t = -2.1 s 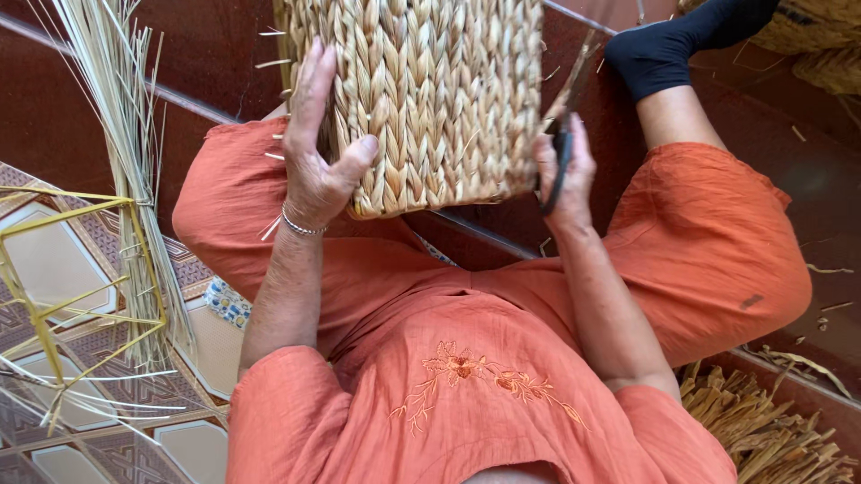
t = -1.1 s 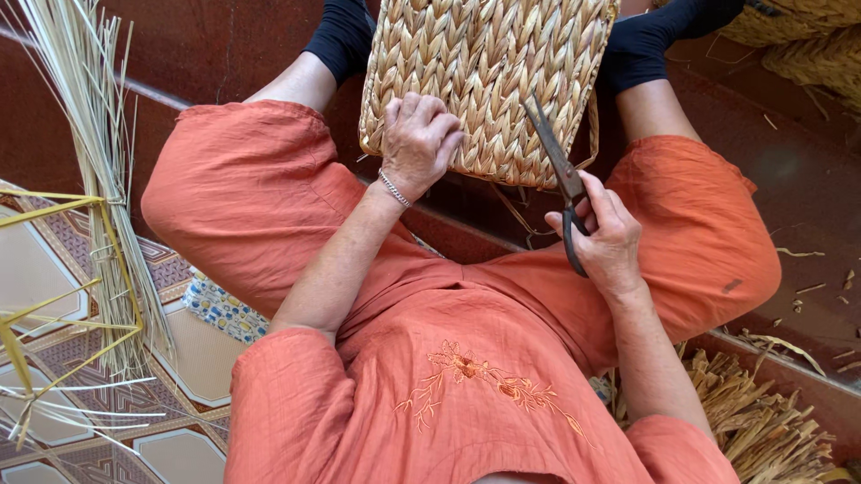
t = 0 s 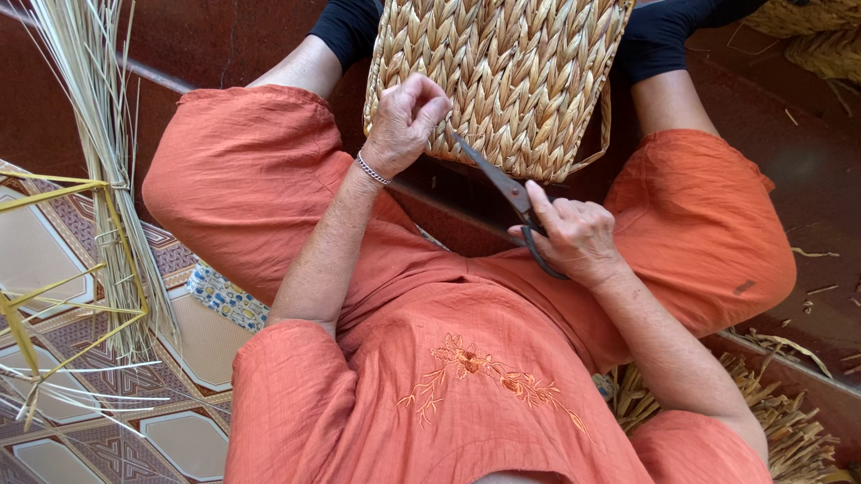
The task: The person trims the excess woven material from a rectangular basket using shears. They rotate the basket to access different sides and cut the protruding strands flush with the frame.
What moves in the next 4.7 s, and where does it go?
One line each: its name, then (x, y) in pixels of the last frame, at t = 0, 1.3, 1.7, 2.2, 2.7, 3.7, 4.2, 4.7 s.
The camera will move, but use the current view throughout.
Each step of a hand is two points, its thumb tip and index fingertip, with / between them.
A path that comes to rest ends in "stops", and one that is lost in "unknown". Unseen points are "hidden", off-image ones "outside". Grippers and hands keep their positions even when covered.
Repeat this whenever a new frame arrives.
rectangular woven basket: (495, 78) (494, 75) (492, 76) (501, 48) (511, 1) outside outside (487, 18)
black-handled metal shears: (517, 199) (530, 189) (529, 189) (544, 187) (659, 23) (713, 96) (660, 127) (640, 163)
left hand: (445, 103)/(439, 106) (467, 124)/(461, 123) (462, 118)/(456, 116) (396, 60)/(394, 61) outside outside (307, 36)/(331, 7) (473, 169)/(477, 164)
right hand: (514, 227)/(533, 180) (537, 224)/(548, 180) (526, 225)/(545, 176) (536, 220)/(563, 176) (632, 44)/(653, 21) (803, 21)/outside (671, 84)/(688, 39) (638, 121)/(656, 84)

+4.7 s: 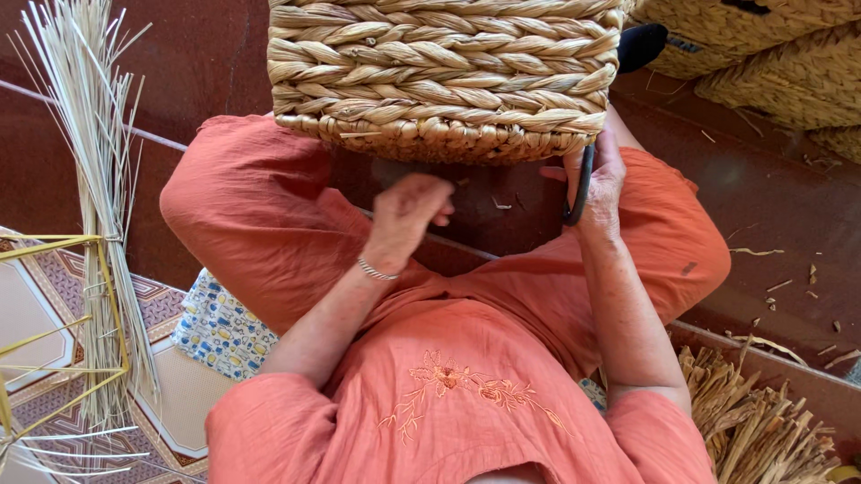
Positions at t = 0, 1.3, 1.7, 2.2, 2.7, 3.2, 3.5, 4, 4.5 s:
rectangular woven basket: (441, 74) (449, 103) (448, 110) (449, 96) (467, 46) (474, 42) (476, 98) (510, 161) (493, 174)
black-handled metal shears: (581, 175) (603, 250) (604, 242) (589, 230) (706, 233) (670, 102) (666, 147) (678, 194) (663, 249)
left hand: (442, 192)/(446, 189) (485, 203)/(489, 205) (486, 209)/(492, 210) (477, 214)/(480, 216) (359, 182)/(339, 170) (347, 103)/(310, 47) (362, 172)/(316, 102) (403, 238)/(358, 175) (389, 212)/(344, 154)
right hand: (572, 139)/(582, 112) (635, 264)/(580, 239) (633, 252)/(581, 231) (591, 250)/(571, 225) (760, 287)/(677, 216) (640, 171)/(667, 93) (611, 195)/(664, 130) (623, 216)/(686, 171) (637, 280)/(696, 232)

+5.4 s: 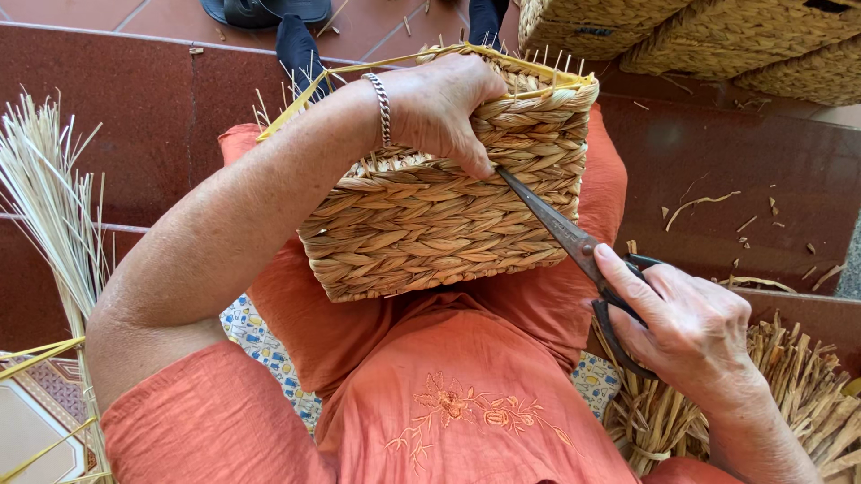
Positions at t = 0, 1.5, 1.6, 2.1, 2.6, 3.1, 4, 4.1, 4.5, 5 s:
rectangular woven basket: (451, 181) (455, 161) (458, 161) (460, 164) (459, 163) (449, 161) (458, 150) stops
black-handled metal shears: (589, 255) (575, 259) (567, 259) (569, 261) (546, 253) (588, 254) (582, 239) (580, 236) (576, 232) (579, 228)
left hand: (478, 177)/(496, 129) (440, 167)/(446, 147) (439, 166)/(445, 146) (426, 179)/(454, 141) (434, 186)/(461, 145) (410, 43)/outside (409, 221)/(417, 168) (409, 209)/(418, 157) (402, 211)/(409, 162) (407, 204)/(406, 157)
right hand: (605, 303)/(604, 247) (597, 307)/(588, 246) (594, 307)/(583, 247) (585, 316)/(582, 253) (574, 296)/(552, 243) (589, 308)/(598, 238) (624, 297)/(584, 222) (624, 295)/(580, 222) (634, 297)/(582, 224) (635, 291)/(580, 218)

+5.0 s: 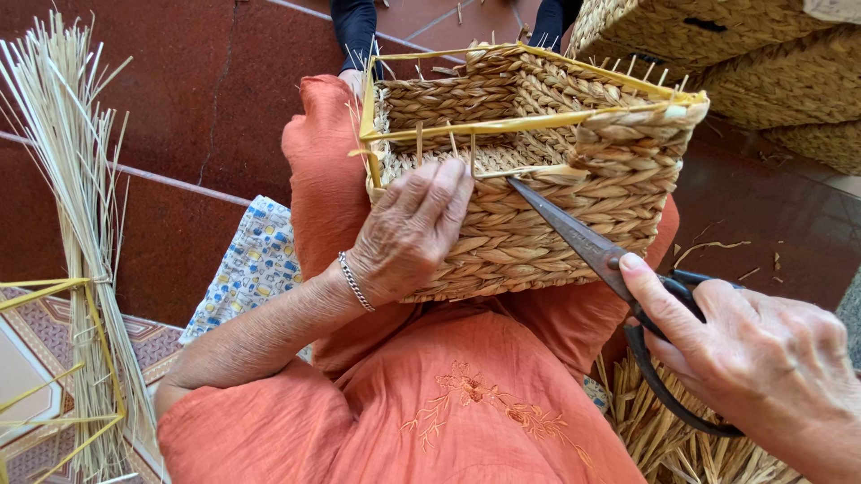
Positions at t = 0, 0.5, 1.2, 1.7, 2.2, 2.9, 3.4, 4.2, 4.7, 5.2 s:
rectangular woven basket: (522, 172) (522, 181) (481, 185) (500, 195) (492, 192) (476, 199) (477, 202) (479, 207) (473, 209) (481, 198)
black-handled metal shears: (616, 269) (716, 303) hidden hidden hidden hidden hidden hidden hidden hidden
left hand: (452, 216)/(463, 171) (387, 167)/(377, 135) (352, 155)/(356, 137) (459, 163)/(478, 143) (557, 102)/(595, 67) (533, 206)/(571, 159) (540, 171)/(558, 160) (534, 154)/(542, 136) (545, 146)/(534, 137) (574, 135)/(562, 139)
right hand: (658, 338)/(622, 260) (679, 325)/(732, 285) (607, 229)/(620, 214) (572, 221)/(579, 217) (687, 170)/(693, 163) (585, 200)/(583, 175) (571, 197)/(575, 169) (577, 186)/(573, 167) (587, 175)/(578, 157) (595, 178)/(632, 178)

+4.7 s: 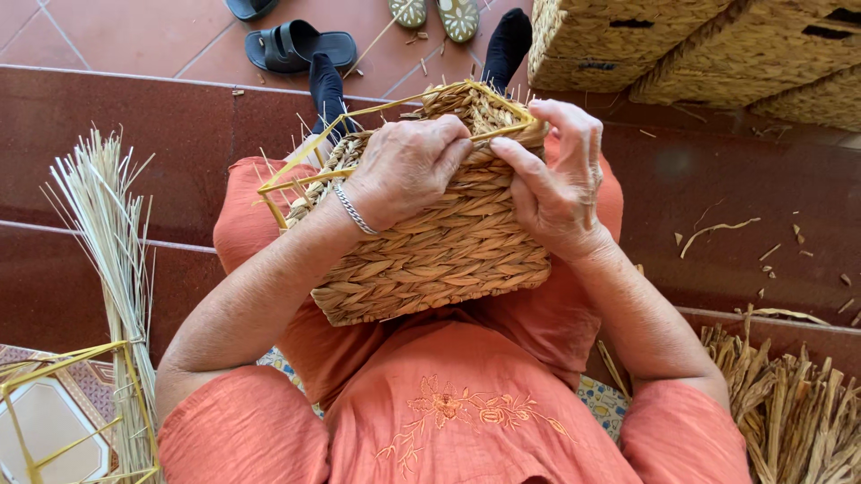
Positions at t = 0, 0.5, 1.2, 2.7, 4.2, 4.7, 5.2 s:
rectangular woven basket: (420, 212) (426, 201) (338, 157) (406, 165) (391, 141) stops
black-handled metal shears: hidden hidden hidden hidden (591, 212) (589, 179) (526, 167)
left hand: (475, 143)/(466, 138) (503, 129)/(498, 136) (234, 107)/(234, 114) (238, 155)/(260, 150) (473, 147)/(468, 139) (451, 135)/(449, 132) (465, 137)/(461, 134)
right hand: (523, 162)/(500, 145) (527, 162)/(553, 152) (483, 106)/(488, 97) (531, 153)/(544, 135) (582, 228)/(594, 230) (571, 214)/(598, 163) (543, 205)/(540, 151)

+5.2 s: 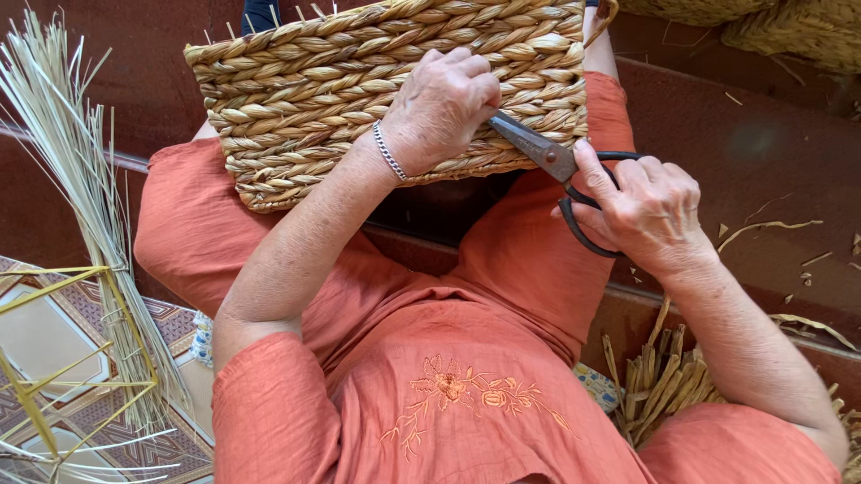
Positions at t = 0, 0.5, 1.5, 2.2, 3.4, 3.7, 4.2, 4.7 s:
rectangular woven basket: (393, 101) (400, 93) (402, 66) (415, 66) (403, 77) (389, 89) (387, 86) (399, 86)
black-handled metal shears: (558, 161) (601, 154) (482, 147) (488, 118) (466, 165) (593, 142) (664, 177) (641, 175)
left hand: (489, 109)/(484, 106) (385, 35)/(395, 39) (232, 111)/(227, 109) (267, 144)/(252, 140) (351, 121)/(342, 126) (382, 199)/(387, 183) (458, 84)/(462, 69) outside
right hand: (568, 210)/(581, 148) (595, 197)/(622, 144) (498, 184)/(492, 125) (500, 162)/(505, 104) (484, 193)/(471, 141) (570, 169)/(609, 128) (651, 183)/(673, 171) (627, 194)/(644, 184)

